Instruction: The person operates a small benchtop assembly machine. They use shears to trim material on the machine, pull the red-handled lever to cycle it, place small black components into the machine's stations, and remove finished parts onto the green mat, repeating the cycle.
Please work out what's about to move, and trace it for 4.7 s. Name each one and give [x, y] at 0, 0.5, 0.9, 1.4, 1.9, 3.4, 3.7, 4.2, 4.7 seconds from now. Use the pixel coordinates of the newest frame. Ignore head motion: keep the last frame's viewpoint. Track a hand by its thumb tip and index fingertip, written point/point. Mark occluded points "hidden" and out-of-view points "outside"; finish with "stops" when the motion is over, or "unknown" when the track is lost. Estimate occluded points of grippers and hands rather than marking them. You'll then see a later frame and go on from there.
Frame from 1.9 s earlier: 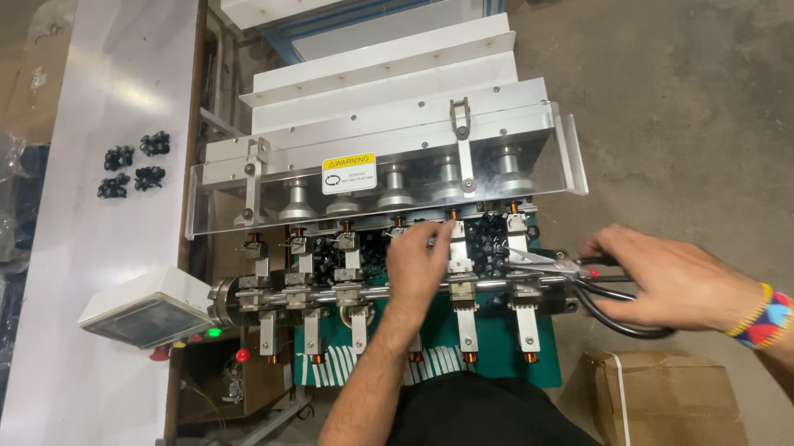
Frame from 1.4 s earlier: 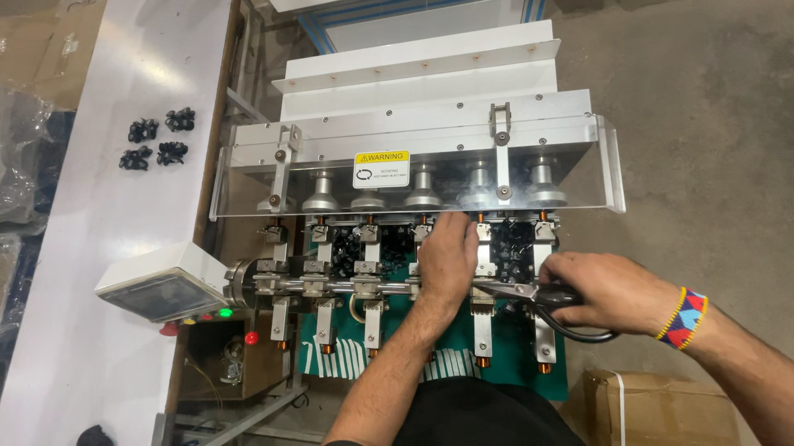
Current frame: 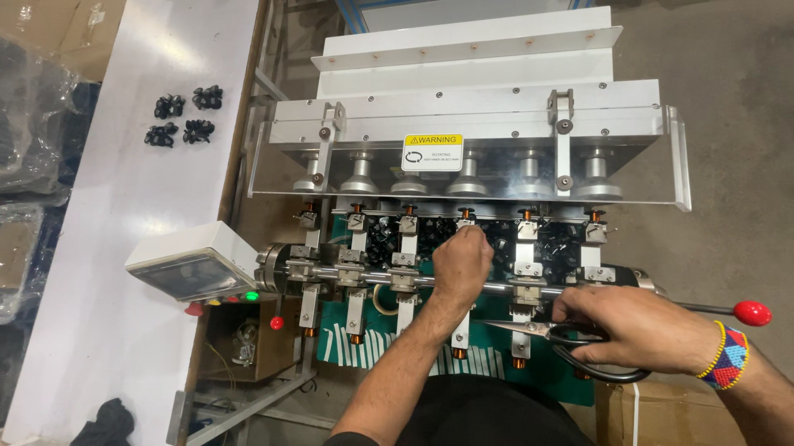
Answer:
black-handled shears: [561, 337] [442, 269] [472, 306] [435, 285] [390, 276] [416, 344] [362, 257] [359, 300] [496, 391]
left hand: [489, 243]/[485, 242] [399, 240]/[387, 244] [405, 231]/[401, 231] [352, 217]/[350, 223] [342, 218]/[338, 217] [391, 232]/[388, 232] [290, 210]/[288, 218] [304, 217]/[302, 218] [343, 223]/[340, 222]
right hand: [572, 358]/[554, 313] [441, 289]/[444, 247] [480, 330]/[476, 289] [440, 315]/[440, 266] [397, 291]/[395, 258] [408, 361]/[401, 324] [347, 287]/[371, 240] [362, 319]/[359, 287] [486, 391]/[487, 377]

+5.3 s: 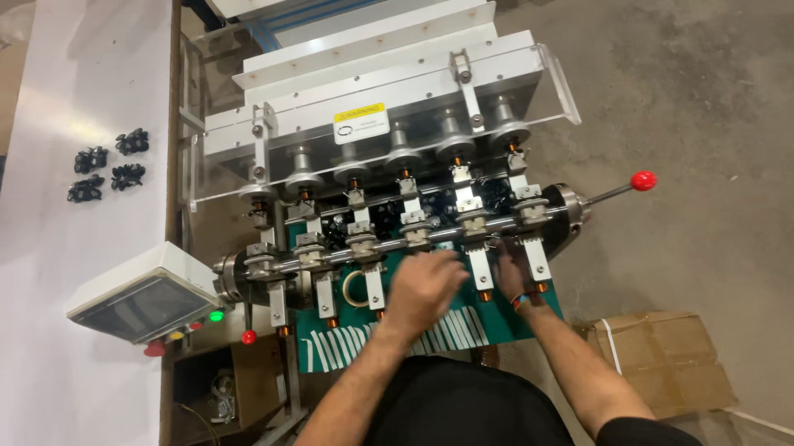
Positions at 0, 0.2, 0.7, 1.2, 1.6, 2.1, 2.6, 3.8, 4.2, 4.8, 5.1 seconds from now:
copper coil on black bobbin: [541, 287] [541, 287] [541, 287] [541, 287] [537, 294] [422, 385] [421, 332] [440, 338] [431, 349] [412, 350] [421, 369]
white tape strip: hidden hidden [476, 327] [476, 327] [476, 327] [476, 327] [476, 327] [476, 327] [461, 325] [432, 367] [424, 368]
left hand: [464, 275]/[458, 267] [525, 285]/[549, 264] [510, 297]/[515, 308] [468, 344]/[467, 335] [425, 374]/[426, 363] [416, 393]/[429, 364] [423, 339]/[424, 316] [441, 348]/[434, 330] [438, 356]/[428, 333] [422, 362]/[423, 341] [412, 362]/[426, 352]
right hand: [481, 250]/[483, 225] [480, 323]/[474, 309] [554, 295]/[537, 290] [529, 283]/[514, 301] [544, 278]/[529, 298] [444, 358]/[442, 394] [462, 375]/[459, 379] [472, 326]/[468, 313] [453, 353]/[451, 348] [440, 379]/[441, 376] [442, 368]/[437, 361]

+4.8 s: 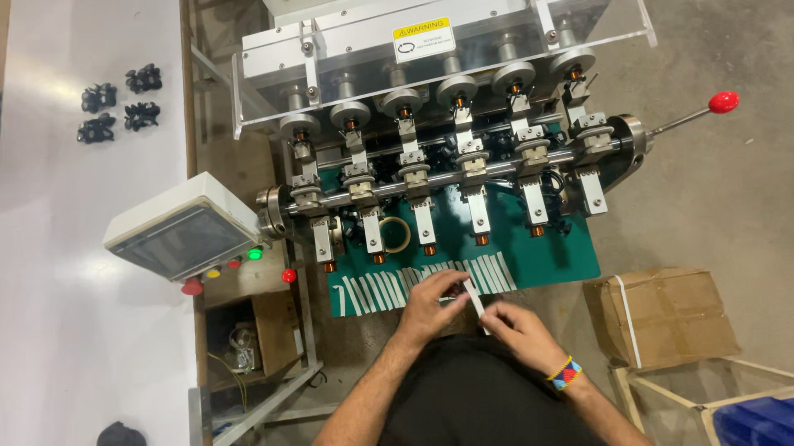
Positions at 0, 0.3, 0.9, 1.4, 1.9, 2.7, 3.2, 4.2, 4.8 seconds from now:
copper coil on black bobbin: [462, 284] [470, 302] [489, 290] [524, 288] [545, 255] stops
copper coil on black bobbin: [537, 230] [537, 230] [537, 230] [537, 230] [537, 230] [507, 297] [467, 300] [480, 295] [492, 285]
white tape strip: [476, 304] [470, 304] [490, 290] [524, 288] [546, 255] stops
white tape strip: [506, 271] [506, 271] [506, 271] [506, 271] [506, 271] [506, 271] [506, 271] [505, 266] [507, 307]
left hand: [467, 298]/[468, 278] [455, 299]/[467, 291] [491, 302]/[492, 276] [512, 276]/[505, 283] [506, 238]/[497, 236] [501, 310]/[505, 282] [464, 305]/[472, 287] [480, 308]/[469, 291] [489, 296]/[491, 271]
right hand: [483, 316]/[482, 313] [489, 303]/[485, 296] [499, 283]/[500, 279] [528, 294]/[526, 284] [538, 261]/[538, 247] [502, 279]/[509, 311] [485, 294]/[483, 297] [487, 245]/[489, 245] [502, 287]/[499, 268]

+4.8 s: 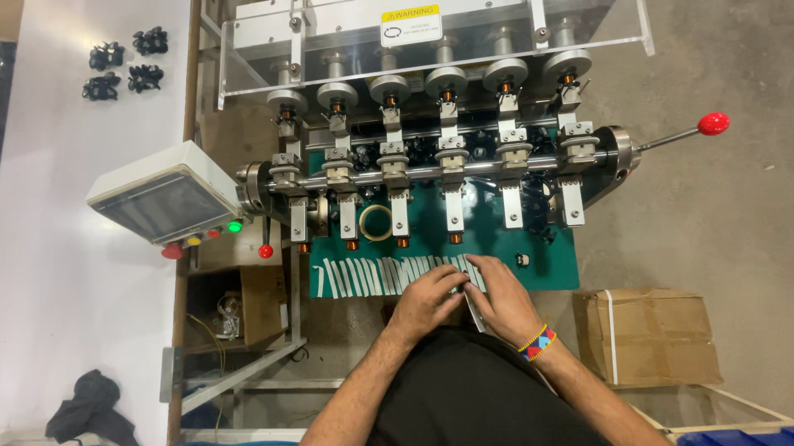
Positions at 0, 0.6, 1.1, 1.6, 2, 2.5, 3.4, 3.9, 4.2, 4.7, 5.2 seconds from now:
copper coil on black bobbin: [459, 286] [426, 290] [435, 286] [479, 294] [532, 268] [530, 261] stops
copper coil on black bobbin: [455, 238] [455, 238] [455, 238] [455, 238] [455, 238] [455, 238] [423, 296] [435, 265] [428, 285] [447, 279] [429, 273]
white tape strip: [474, 310] [426, 291] [438, 286] [479, 294] [531, 268] [530, 262] [530, 262] [530, 262] hidden hidden hidden
white tape strip: [475, 270] [475, 270] [475, 270] [475, 270] [475, 270] [475, 270] [475, 270] [475, 270] [475, 270] [462, 301] [441, 286]
left hand: [459, 296]/[463, 272] [420, 291]/[436, 284] [435, 299]/[444, 267] [479, 287]/[477, 296] [422, 230]/[436, 209] [467, 248]/[471, 262] [421, 297]/[431, 282] [437, 277]/[434, 258] [430, 293]/[424, 275] [452, 294]/[447, 258] [429, 285]/[430, 267]
right hand: [473, 289]/[474, 269] [441, 282]/[440, 271] [447, 280]/[449, 276] [483, 295]/[482, 281] [525, 267]/[528, 253] [463, 248]/[454, 239] [446, 288]/[444, 293] [432, 296]/[432, 306] [468, 257]/[469, 241] [459, 286]/[455, 273] [461, 302]/[458, 305]

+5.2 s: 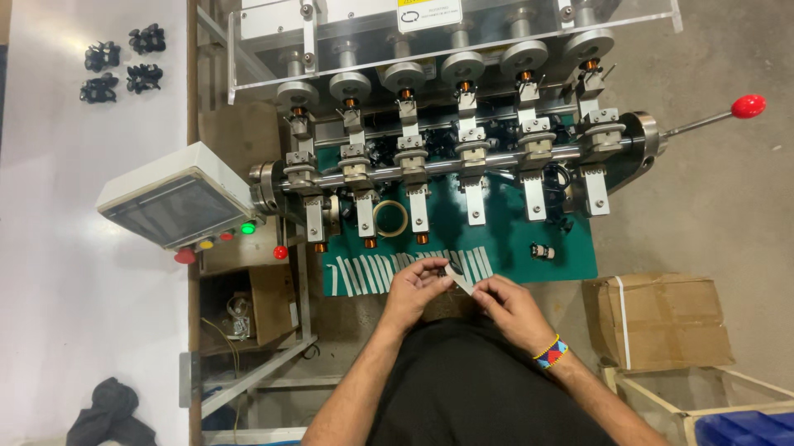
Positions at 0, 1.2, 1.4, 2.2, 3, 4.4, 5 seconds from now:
copper coil on black bobbin: [449, 269] [487, 295] [526, 273] [517, 249] stops
copper coil on black bobbin: [421, 239] [421, 239] [417, 229] [424, 278] [434, 274] [457, 270] [442, 281]
white tape strip: [460, 281] [487, 294] [526, 273] [522, 255] [522, 255] hidden hidden
white tape strip: [486, 261] [486, 261] [486, 261] [486, 261] [486, 261] [470, 301] [442, 283]
left hand: [448, 281]/[448, 262] [465, 278]/[449, 265] [429, 215]/[415, 204] [436, 268]/[437, 266] [431, 283]/[441, 262] [456, 287]/[454, 250] [432, 282]/[440, 270]
right hand: [481, 297]/[478, 299] [492, 292]/[489, 284] [525, 266]/[524, 257] [419, 233]/[413, 251] [456, 285]/[458, 291] [461, 274]/[459, 259] [461, 285]/[459, 280]

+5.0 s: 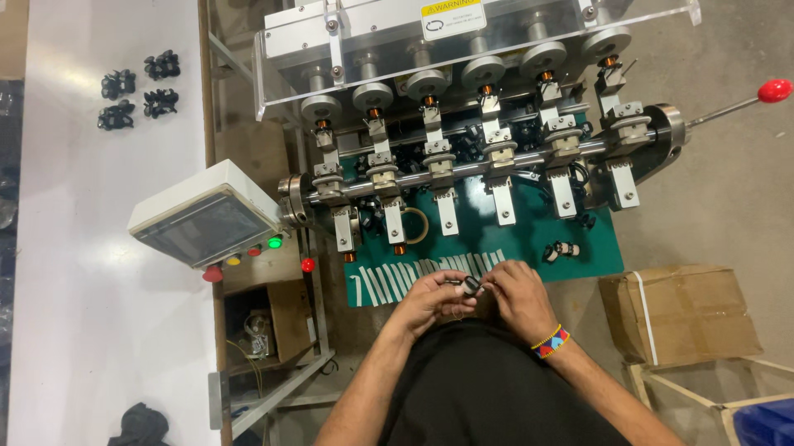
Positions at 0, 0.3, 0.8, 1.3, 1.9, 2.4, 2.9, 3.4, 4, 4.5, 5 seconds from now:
copper coil on black bobbin: [471, 285] [471, 284] [483, 284] [548, 269] [546, 256] stops
copper coil on black bobbin: [399, 249] [399, 249] [399, 249] [399, 249] [399, 249] [430, 298] [456, 270] [492, 262] [457, 282] [469, 275] [465, 279]
white tape strip: [470, 287] [473, 284] [483, 284] [548, 269] [546, 256] stops
white tape strip: [501, 256] [501, 256] [501, 256] [501, 256] [501, 256] [501, 256] [501, 256] [501, 256] [502, 267] [483, 298] [467, 282]
left hand: [459, 287]/[466, 275] [469, 297]/[473, 263] [489, 290]/[487, 282] [399, 228]/[380, 214] [414, 258]/[422, 258] [429, 309]/[433, 284] [454, 281]/[459, 264] [485, 274]/[477, 257] [460, 294]/[448, 278] [472, 290]/[473, 263] [454, 280]/[461, 270]
right hand: [490, 288]/[488, 283] [491, 273]/[489, 264] [497, 299]/[489, 274] [538, 270]/[548, 255] [406, 254]/[403, 256] [444, 278]/[454, 304] [480, 287]/[478, 289] [488, 297]/[492, 306] [487, 253]/[488, 249] [477, 275]/[475, 253] [488, 285]/[485, 281]

